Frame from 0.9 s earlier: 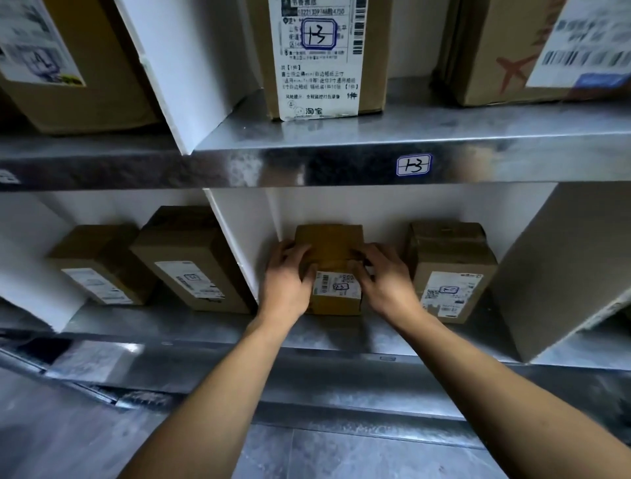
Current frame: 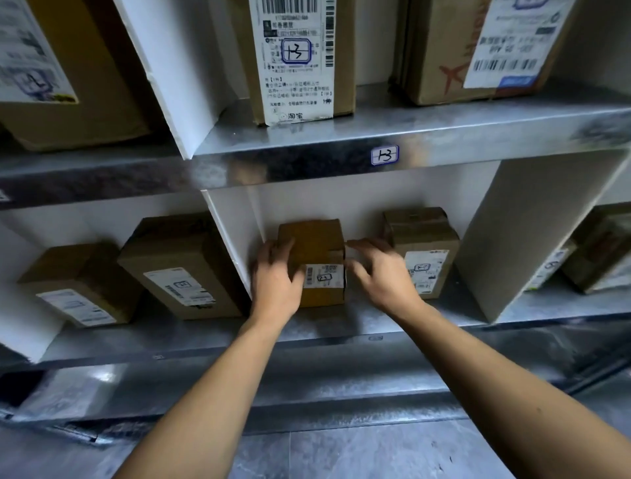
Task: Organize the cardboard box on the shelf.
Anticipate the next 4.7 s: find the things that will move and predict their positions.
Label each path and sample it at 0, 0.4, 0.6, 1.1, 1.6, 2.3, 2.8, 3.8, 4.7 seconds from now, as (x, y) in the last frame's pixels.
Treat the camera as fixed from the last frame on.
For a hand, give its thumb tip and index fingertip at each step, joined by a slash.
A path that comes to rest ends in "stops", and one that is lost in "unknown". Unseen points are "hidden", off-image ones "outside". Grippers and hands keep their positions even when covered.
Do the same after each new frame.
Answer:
small brown box with handwritten label: (550, 265) (550, 265) (550, 265) (550, 265) (550, 265) (550, 265) (550, 265) (561, 253) (563, 252)
left hand: (302, 267)/(290, 239) (351, 273)/(348, 248) (385, 259)/(382, 229) (404, 255)/(399, 228) (419, 255)/(409, 232) (424, 284)/(415, 253) (532, 344)/(524, 304) (562, 260)/(539, 231) (557, 253)/(537, 229)
right hand: (349, 258)/(348, 242) (408, 274)/(412, 251) (435, 261)/(444, 244) (440, 251)/(434, 227) (454, 251)/(448, 237) (468, 283)/(467, 261) (588, 348)/(586, 321) (587, 253)/(574, 234) (580, 250)/(570, 231)

